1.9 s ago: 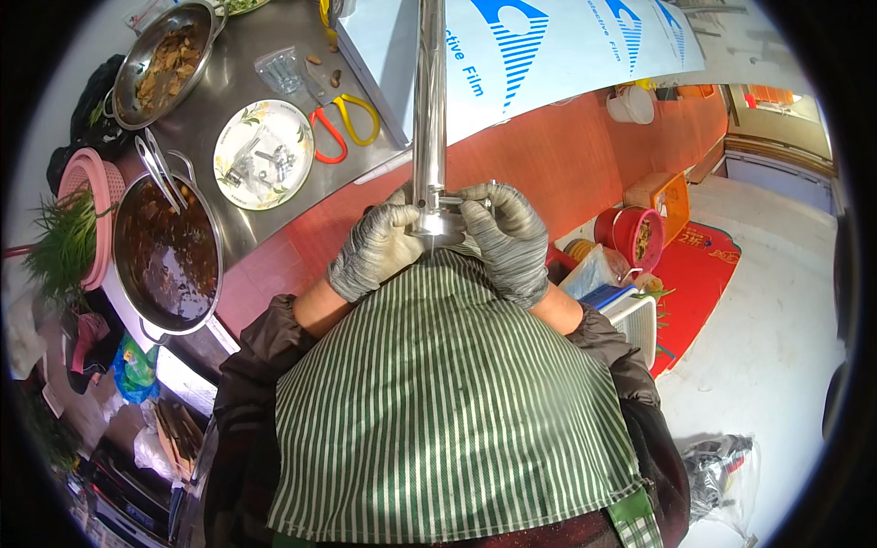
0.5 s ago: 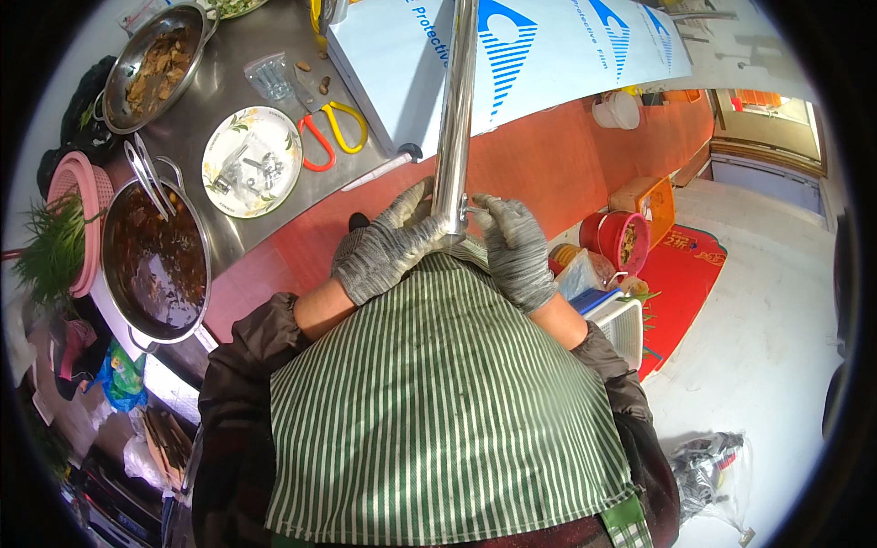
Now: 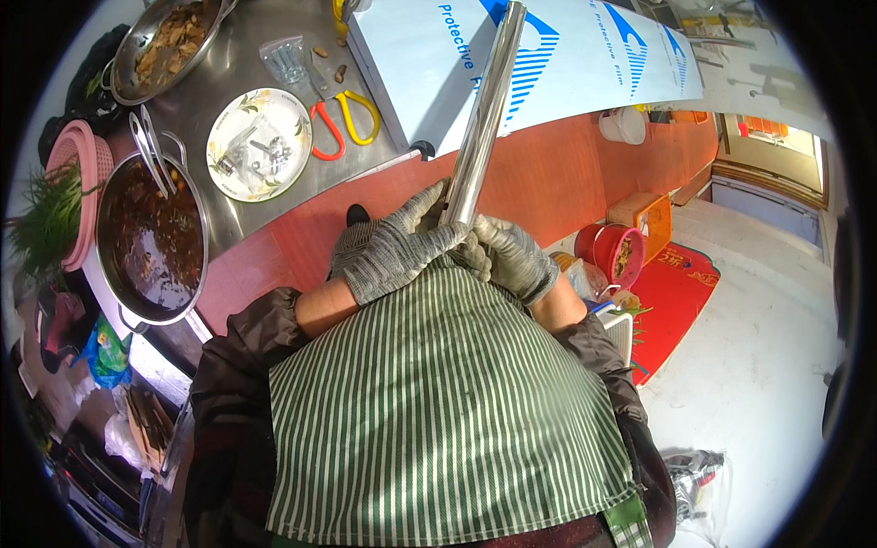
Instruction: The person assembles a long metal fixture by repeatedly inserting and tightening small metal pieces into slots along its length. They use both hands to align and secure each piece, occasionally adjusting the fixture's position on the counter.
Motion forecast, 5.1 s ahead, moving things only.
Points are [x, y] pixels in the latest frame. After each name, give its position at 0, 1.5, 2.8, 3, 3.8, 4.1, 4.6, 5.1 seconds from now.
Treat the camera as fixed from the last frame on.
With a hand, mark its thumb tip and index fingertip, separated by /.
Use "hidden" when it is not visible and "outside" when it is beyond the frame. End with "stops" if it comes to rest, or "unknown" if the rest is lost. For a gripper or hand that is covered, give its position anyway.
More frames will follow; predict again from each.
shiny steel tube leg: [485, 115] [487, 127] [539, 144] [539, 159] [612, 237] [623, 217] [647, 259] [643, 271]
long steel shelf with blue-printed protective film: [569, 58] [569, 58] [569, 58] [569, 58] [569, 58] [569, 58] [640, 61] [688, 83]
left hand: [459, 229]/[449, 186] [424, 204]/[446, 201] [430, 217]/[463, 221] [421, 211]/[450, 218] [472, 263]/[484, 279] [493, 250]/[503, 275] outside outside
right hand: [483, 215]/[472, 250] [460, 228]/[461, 221] [476, 242]/[456, 212] [459, 240]/[456, 195] [505, 306]/[504, 270] [515, 294]/[519, 255] [547, 256]/[541, 241] [546, 241]/[543, 234]

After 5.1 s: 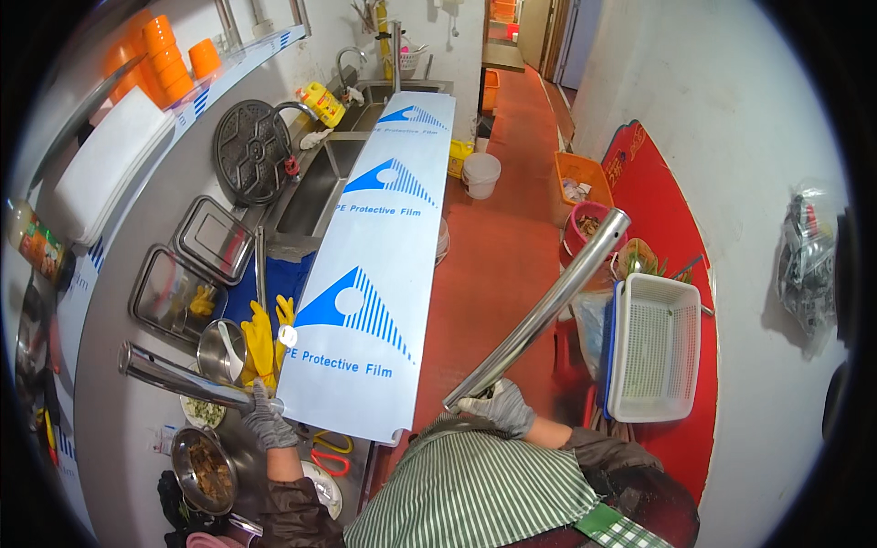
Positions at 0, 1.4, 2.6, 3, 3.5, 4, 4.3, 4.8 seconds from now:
shiny steel tube leg: [545, 312] [542, 284] [433, 237] [306, 277] [244, 369] [215, 484] [202, 459] [199, 429]
long steel shelf with blue-printed protective film: [381, 212] [371, 225] [334, 270] [320, 282] [286, 327] [286, 327] [279, 338] [283, 325]
left hand: [256, 381]/[257, 385] [282, 399]/[290, 407] [279, 395]/[278, 406] [273, 406]/[270, 415] [276, 442]/[263, 435] [271, 457]/[268, 442] [282, 447]/[268, 430] [276, 440]/[244, 416]
right hand: [461, 405]/[463, 397] [459, 360]/[461, 354] [417, 359]/[407, 333] [377, 374]/[351, 362] [326, 426]/[321, 409] [319, 461]/[300, 425] [318, 472]/[290, 427] [308, 460]/[304, 422]

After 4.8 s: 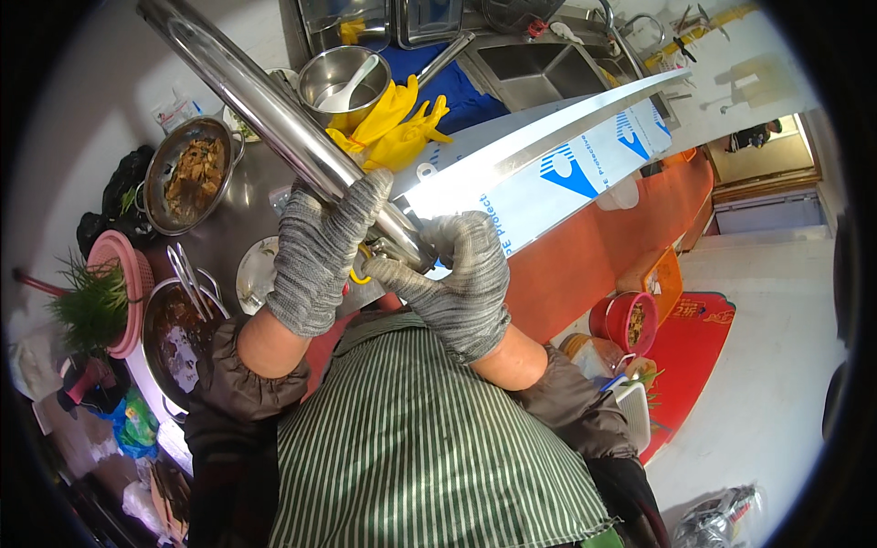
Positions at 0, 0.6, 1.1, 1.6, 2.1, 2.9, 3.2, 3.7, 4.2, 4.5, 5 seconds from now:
shiny steel tube leg: [281, 123] [333, 124] [338, 118] [339, 123] [337, 118] [328, 120] [329, 124] [315, 129] [328, 172] [351, 136] [349, 131]
long steel shelf with blue-printed protective film: [534, 141] [531, 144] [528, 137] [520, 142] [516, 142] [508, 148] [509, 158] [454, 155] [453, 155] [492, 158] [531, 154]
left hand: [373, 227]/[377, 167] [387, 164]/[395, 173] [376, 221]/[385, 153] [384, 221]/[376, 164] [377, 238]/[368, 168] [322, 220]/[308, 160] [297, 216]/[295, 176] [294, 251]/[253, 197] [277, 225]/[270, 182] [339, 220]/[304, 155] [361, 243]/[348, 194]
right hand: [376, 280]/[424, 240] [371, 261]/[423, 242] [373, 259]/[425, 228] [383, 297]/[417, 248] [380, 270]/[414, 233] [387, 218]/[373, 220] [396, 232]/[376, 218] [387, 247]/[365, 230] [391, 251]/[382, 224] [383, 239]/[377, 227] [402, 294]/[417, 226]

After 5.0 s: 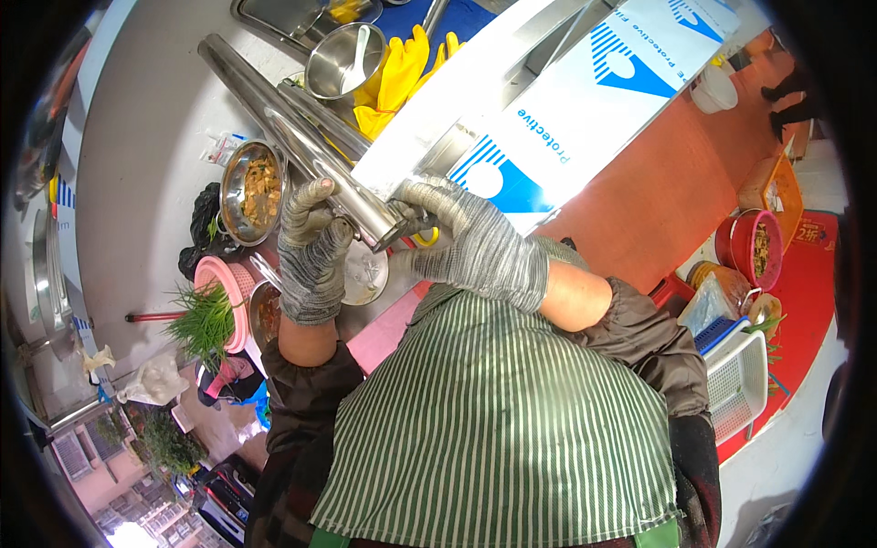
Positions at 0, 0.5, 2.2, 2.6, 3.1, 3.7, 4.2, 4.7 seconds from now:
shiny steel tube leg: [290, 140] [288, 145] [265, 133] [286, 129] [292, 134] [281, 134] [263, 122] [259, 115]
long steel shelf with blue-printed protective film: [480, 68] [477, 73] [473, 61] [469, 73] [442, 97] [439, 97] [569, 3] outside
left hand: [348, 229]/[326, 187] [328, 244]/[314, 190] [351, 211]/[326, 173] [334, 217]/[312, 173] [297, 232]/[281, 191] [282, 238]/[305, 205] [356, 178]/[356, 161] [390, 155]/[391, 140]
right hand: [405, 268]/[393, 197] [368, 275]/[386, 232] [382, 233]/[401, 218] [365, 245]/[390, 230] [355, 254]/[369, 198] [360, 256]/[377, 210] [371, 251]/[382, 180] [367, 235]/[389, 154]

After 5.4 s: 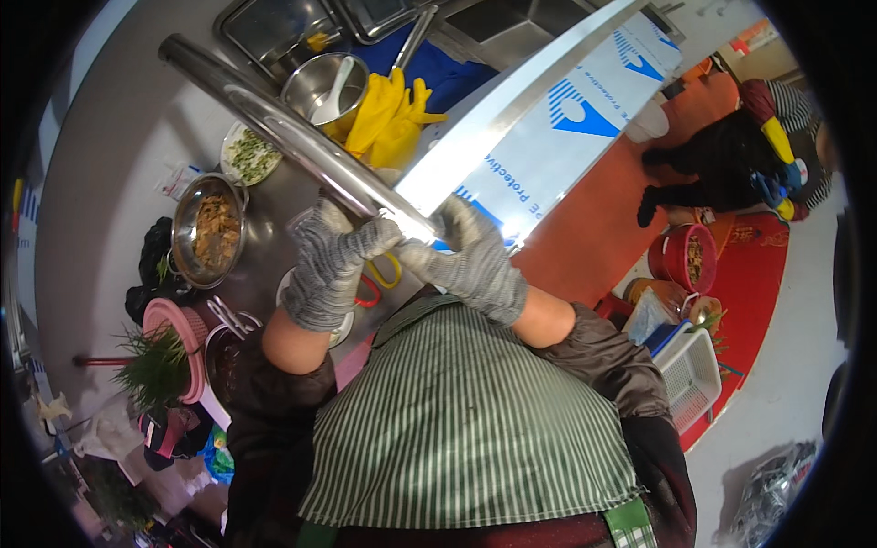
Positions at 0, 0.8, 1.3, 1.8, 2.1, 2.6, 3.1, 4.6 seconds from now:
shiny steel tube leg: [290, 137] [297, 145] [343, 176] [343, 120] [339, 113] [343, 115] [313, 156] [303, 160]
long steel shelf with blue-printed protective film: [507, 99] [468, 115] [490, 133] [445, 137] [445, 140] [457, 133] [480, 135] [440, 124]
small metal nut: hidden hidden hidden hidden hidden hidden [442, 268] [406, 208]
left hand: [390, 221]/[382, 181] [350, 223]/[335, 180] [381, 232]/[374, 198] [436, 214]/[397, 156] [449, 220]/[390, 165] [449, 217]/[388, 159] [400, 229]/[384, 198] [306, 237]/[311, 203]
right hand: [399, 258]/[415, 220] [437, 218]/[412, 215] [401, 297]/[384, 285] [357, 305]/[351, 299] [340, 318]/[334, 315] [333, 317]/[328, 310] [444, 263]/[431, 270] [423, 224]/[398, 205]

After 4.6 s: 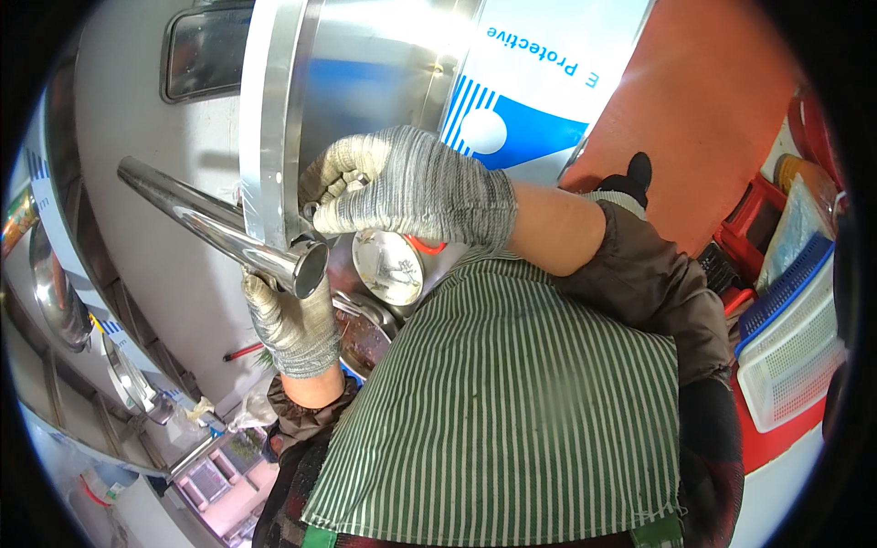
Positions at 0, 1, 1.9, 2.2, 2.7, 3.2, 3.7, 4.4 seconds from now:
shiny steel tube leg: [208, 223] [201, 227] [219, 196] [209, 201] [205, 203] [206, 210] [231, 332] [194, 220]
long steel shelf with blue-printed protective film: [349, 55] [318, 89] [342, 34] [308, 50] [337, 35] [339, 76] [269, 142] [305, 101]
small metal nut: [310, 210] [296, 226] hidden hidden hidden [324, 210] [318, 218] hidden
left hand: [234, 291]/[253, 235] [222, 318]/[253, 266] [266, 264]/[290, 193] [274, 254]/[285, 176] [267, 247]/[262, 183] [234, 288]/[255, 239] [299, 304]/[236, 291] [214, 311]/[240, 261]
right hand: [316, 232]/[321, 197] [316, 228]/[300, 215] [341, 186]/[343, 178] [337, 174]/[345, 162] [337, 183]/[344, 163] [336, 211]/[334, 194] [323, 222]/[323, 211] [306, 223]/[291, 211]

